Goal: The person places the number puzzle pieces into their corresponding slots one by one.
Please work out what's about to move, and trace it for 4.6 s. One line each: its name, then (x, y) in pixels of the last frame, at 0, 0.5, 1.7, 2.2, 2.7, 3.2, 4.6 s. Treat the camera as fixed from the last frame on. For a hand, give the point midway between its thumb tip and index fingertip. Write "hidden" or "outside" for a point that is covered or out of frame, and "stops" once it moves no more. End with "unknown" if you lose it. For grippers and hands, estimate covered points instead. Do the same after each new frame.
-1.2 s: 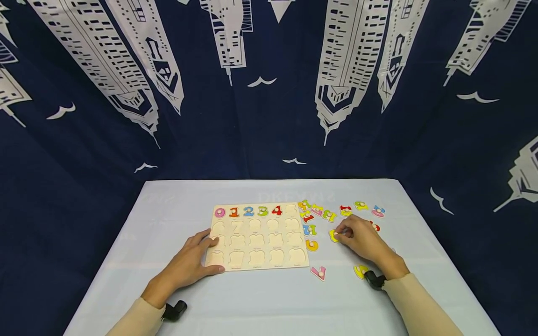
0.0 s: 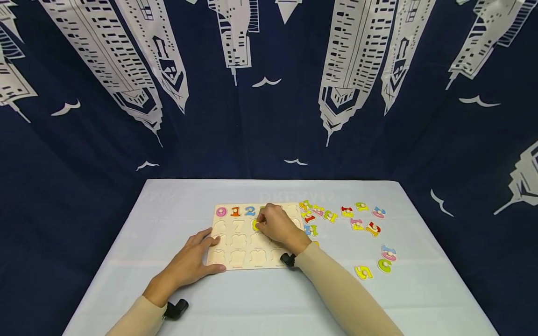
yellow number 5 puzzle piece: (363, 273) (363, 273) (363, 273) (363, 272) (363, 272) (356, 267) (292, 210)
right hand: (264, 224) (261, 225) (280, 234) (330, 251) (369, 274) (364, 270) (298, 210)

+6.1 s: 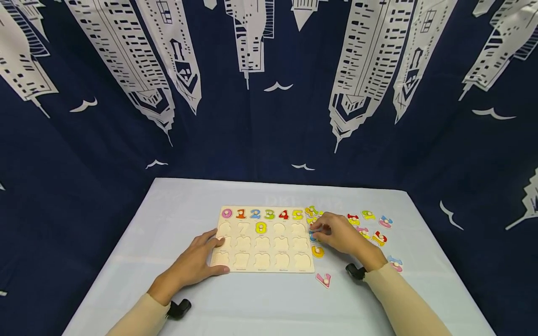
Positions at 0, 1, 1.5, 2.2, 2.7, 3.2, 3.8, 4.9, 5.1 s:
orange number 6 puzzle piece: hidden (318, 251) (299, 242) (259, 232) (238, 229) (228, 229) stops
right hand: (318, 234) (323, 252) (305, 242) (265, 230) (244, 228) (234, 228) (231, 226) (249, 225) (266, 228)

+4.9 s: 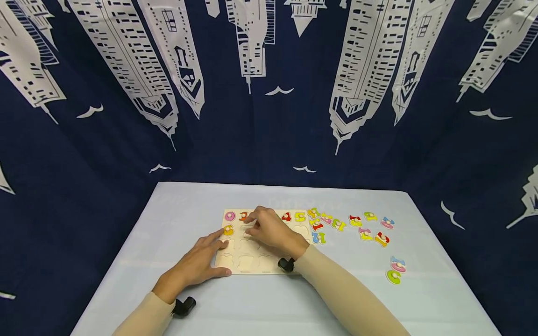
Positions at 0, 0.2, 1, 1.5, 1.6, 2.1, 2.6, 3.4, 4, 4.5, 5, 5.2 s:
pink number 7 puzzle piece: (330, 279) (330, 279) (330, 279) (327, 278) (327, 277) (327, 272) (318, 257) (262, 232) (246, 229) stops
right hand: (252, 227) (269, 229) (319, 259) (331, 282) (332, 280) (334, 273) (325, 257) (268, 230) (251, 227) (256, 226) (287, 231) (305, 237)

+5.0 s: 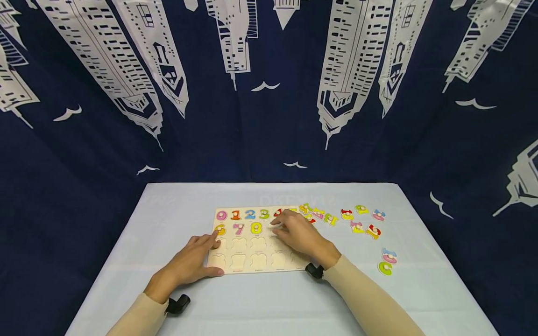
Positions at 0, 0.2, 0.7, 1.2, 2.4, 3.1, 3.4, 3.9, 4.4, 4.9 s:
green number 9 puzzle piece: (385, 268) (385, 268) (385, 268) (385, 268) (351, 259) (294, 233) (278, 228) (273, 227) stops
right hand: (278, 228) (296, 233) (339, 243) (376, 263) (357, 259) (299, 233) (284, 227) (278, 228) (280, 228) (304, 228)

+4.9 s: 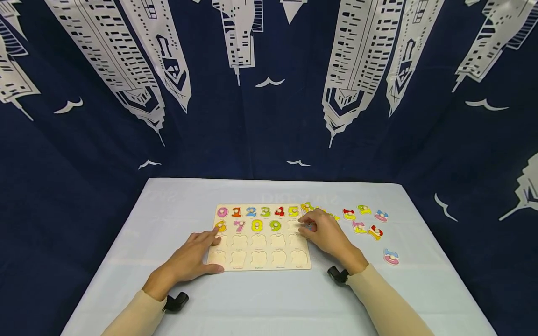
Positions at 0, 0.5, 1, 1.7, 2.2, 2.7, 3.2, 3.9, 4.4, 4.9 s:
blue and pink number 10 puzzle piece: (391, 257) hidden hidden (390, 255) (370, 250) (326, 238) (296, 227) stops
right hand: (305, 227) (349, 236) (390, 251) (396, 256) (377, 251) (334, 239) (303, 228) (299, 225) (313, 217) (315, 220)

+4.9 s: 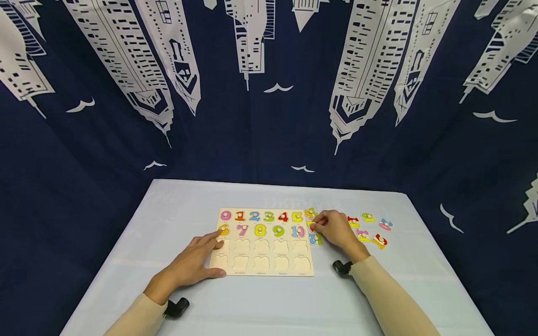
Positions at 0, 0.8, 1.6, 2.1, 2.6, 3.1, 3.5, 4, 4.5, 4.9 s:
yellow and red number 11 puzzle piece: (314, 225) (290, 228) (225, 248) stops
right hand: (319, 226) (295, 230) (231, 246) (230, 246) (250, 241) (296, 231) (320, 235) (323, 239) (325, 235) (314, 238)

